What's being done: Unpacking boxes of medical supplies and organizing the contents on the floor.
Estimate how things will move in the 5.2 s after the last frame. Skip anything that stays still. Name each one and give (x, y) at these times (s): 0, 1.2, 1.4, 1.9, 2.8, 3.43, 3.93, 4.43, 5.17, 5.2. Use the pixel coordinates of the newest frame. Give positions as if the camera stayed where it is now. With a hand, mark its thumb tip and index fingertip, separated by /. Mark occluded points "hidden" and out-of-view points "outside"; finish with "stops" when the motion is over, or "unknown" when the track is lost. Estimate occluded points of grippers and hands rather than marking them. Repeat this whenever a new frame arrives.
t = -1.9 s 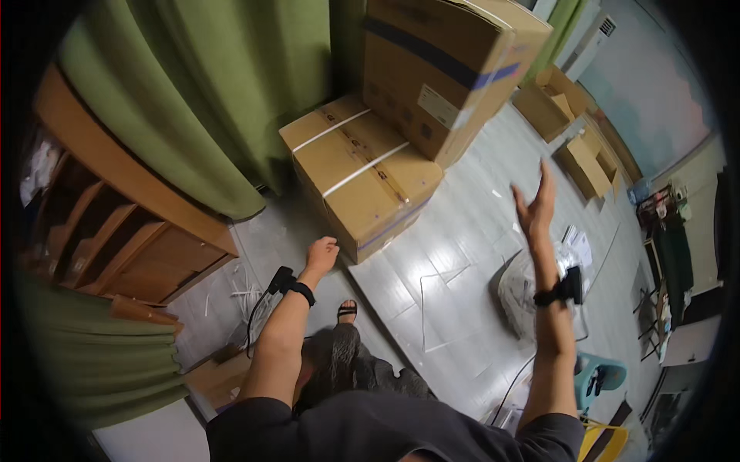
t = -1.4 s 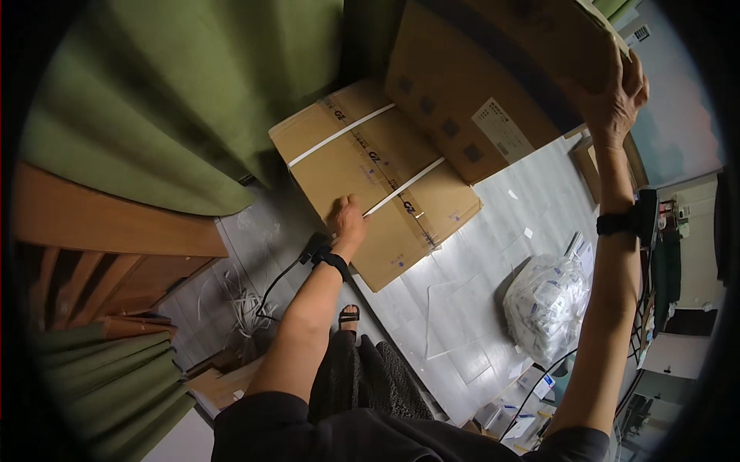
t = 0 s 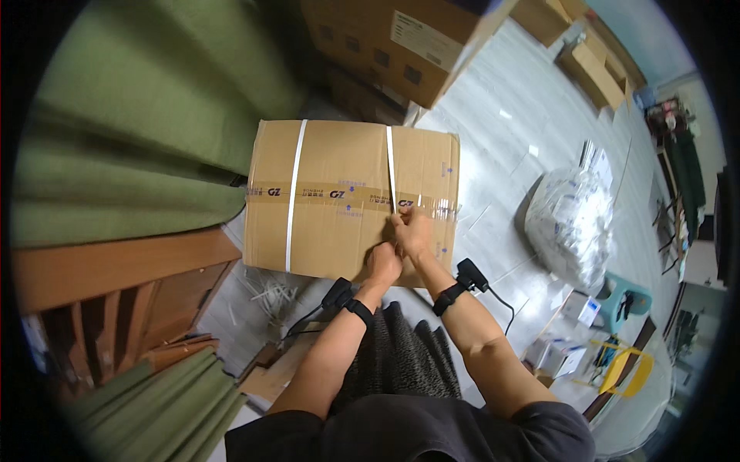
cardboard box with white straps and printed tape: (351, 199) (410, 216) (449, 235) (538, 292) (559, 336) (561, 334) (560, 332) (568, 336) stops
left hand: (401, 243)/(396, 249) (303, 197)/(309, 206) (356, 210)/(360, 219) (493, 266)/(492, 276) (527, 328)/(523, 334) (526, 333)/(538, 318) (532, 303)/(529, 301) (539, 304)/(538, 304) (541, 332)/(539, 330) (541, 328)/(538, 326)
right hand: (394, 210)/(397, 216) (403, 227)/(399, 229) (449, 247)/(444, 247) (536, 308)/(533, 307) (570, 349)/(564, 347) (549, 373)/(545, 373) (547, 376)/(544, 376) (558, 330)/(564, 322) (565, 300)/(561, 302) (569, 301)/(563, 306)

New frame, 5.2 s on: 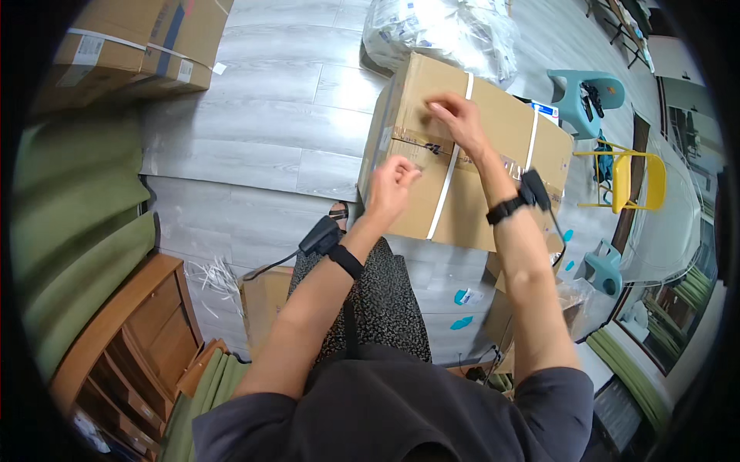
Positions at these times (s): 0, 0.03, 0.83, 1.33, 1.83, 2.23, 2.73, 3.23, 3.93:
cardboard box with white straps and printed tape: (465, 156) (465, 156) (485, 166) (505, 169) (507, 174) (504, 172) (515, 171) (503, 168) (485, 170)
left hand: (420, 173)/(416, 172) (416, 168)/(412, 167) (457, 193)/(456, 185) (549, 189)/(549, 184) (533, 187)/(537, 183) (535, 184)/(540, 183) (537, 183)/(537, 181) (497, 164)/(484, 160) (482, 196)/(466, 175)
right hand: (434, 113)/(433, 118) (445, 113)/(444, 123) (547, 219)/(553, 220) (527, 200)/(529, 204) (525, 179)/(523, 181) (531, 181)/(527, 181) (542, 196)/(545, 199) (530, 192)/(532, 193) (508, 177)/(532, 135)

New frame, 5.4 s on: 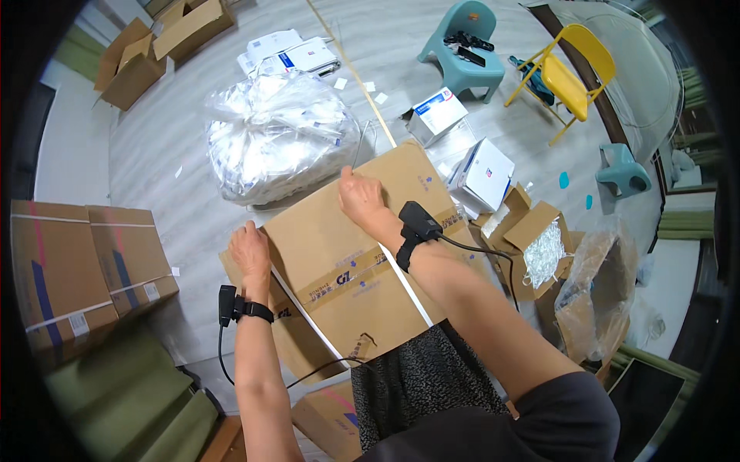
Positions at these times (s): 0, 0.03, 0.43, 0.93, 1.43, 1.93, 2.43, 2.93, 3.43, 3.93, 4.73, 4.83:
cardboard box with white straps and printed tape: (353, 263) (353, 263) (353, 264) (349, 268) (364, 255) (366, 250) (363, 250) (359, 243) (357, 243) (341, 262) (328, 263) (329, 263)
left hand: (256, 230)/(252, 234) (256, 232)/(253, 235) (242, 235)/(247, 233) (312, 299)/(307, 291) (369, 354)/(370, 326) (351, 345)/(349, 308) (340, 341)/(345, 303) (334, 331)/(341, 300) (340, 339)/(340, 300) (331, 352)/(317, 356) (316, 357)/(284, 359) (316, 347)/(285, 355)
right hand: (349, 188)/(352, 180) (349, 186)/(350, 177) (357, 174)/(354, 168) (441, 231)/(443, 228) (422, 309)/(433, 301) (413, 297)/(418, 294) (448, 291)/(453, 284) (433, 301)/(480, 287) (454, 301)/(484, 278) (384, 229)/(388, 196) unknown

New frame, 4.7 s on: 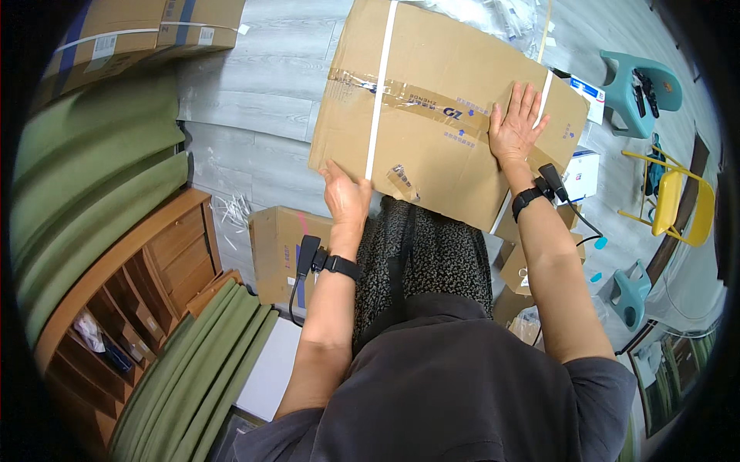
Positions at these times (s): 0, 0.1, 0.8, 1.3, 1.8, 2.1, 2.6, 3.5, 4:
left hand: (360, 181)/(326, 162) (367, 172)/(330, 159) (359, 184)/(343, 177) (382, 178)/(372, 173) (361, 177)/(376, 180) (357, 173)/(378, 182) (358, 175)/(375, 180) (364, 176)/(378, 185) (359, 178)/(367, 184)

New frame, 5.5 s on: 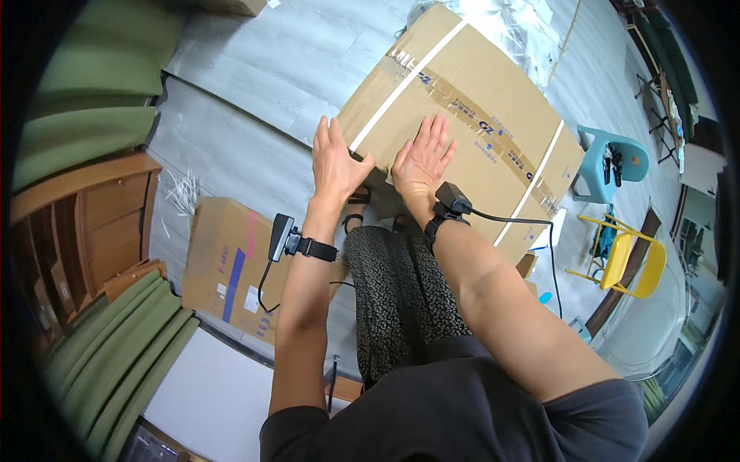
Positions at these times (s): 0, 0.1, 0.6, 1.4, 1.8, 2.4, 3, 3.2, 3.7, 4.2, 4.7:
cardboard box with white straps and printed tape: (462, 127) (466, 132) (474, 123) (470, 137) (474, 141) (460, 143) (468, 137) (486, 142) (475, 142) (463, 143) (457, 156)
left hand: (355, 150)/(331, 119) (356, 148)/(335, 117) (366, 122)/(350, 103) (450, 30)/(440, 21) (461, 38)/(443, 25) (535, 117)/(531, 93) (519, 105)/(524, 88) (455, 98)/(456, 79) (346, 143)/(344, 111) (318, 119)/(330, 124) (300, 129)/(315, 125)
right hand: (409, 145)/(433, 119) (408, 145)/(433, 119) (447, 123)/(458, 102) (482, 55)/(490, 58) (539, 119)/(554, 113) (554, 128)/(555, 125) (586, 178)/(589, 177) (527, 240)/(528, 244) (489, 248)/(515, 241) (513, 269)/(506, 256) (493, 285)/(491, 272)

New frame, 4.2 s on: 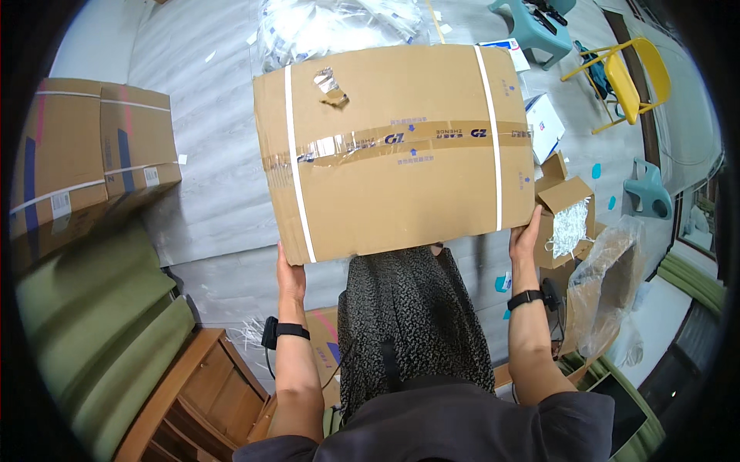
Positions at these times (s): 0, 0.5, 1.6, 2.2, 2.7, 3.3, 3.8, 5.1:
cardboard box with white straps and printed tape: (395, 148) (399, 167) (388, 116) (393, 162) (394, 166) (399, 176) (397, 184) (390, 106)
left hand: (276, 243)/(291, 231) (270, 264)/(281, 244) (254, 179)/(262, 165) (297, 247)/(306, 245) (301, 248)/(310, 246) (295, 245)/(302, 246) (329, 276)/(337, 278) (326, 124)/(255, 105)
right hand: (538, 205)/(524, 196) (531, 235)/(520, 224) (557, 136)/(541, 124) (526, 212)/(514, 215) (536, 206)/(523, 212) (523, 188)/(507, 193) (515, 247)/(506, 256) (497, 84)/(509, 68)

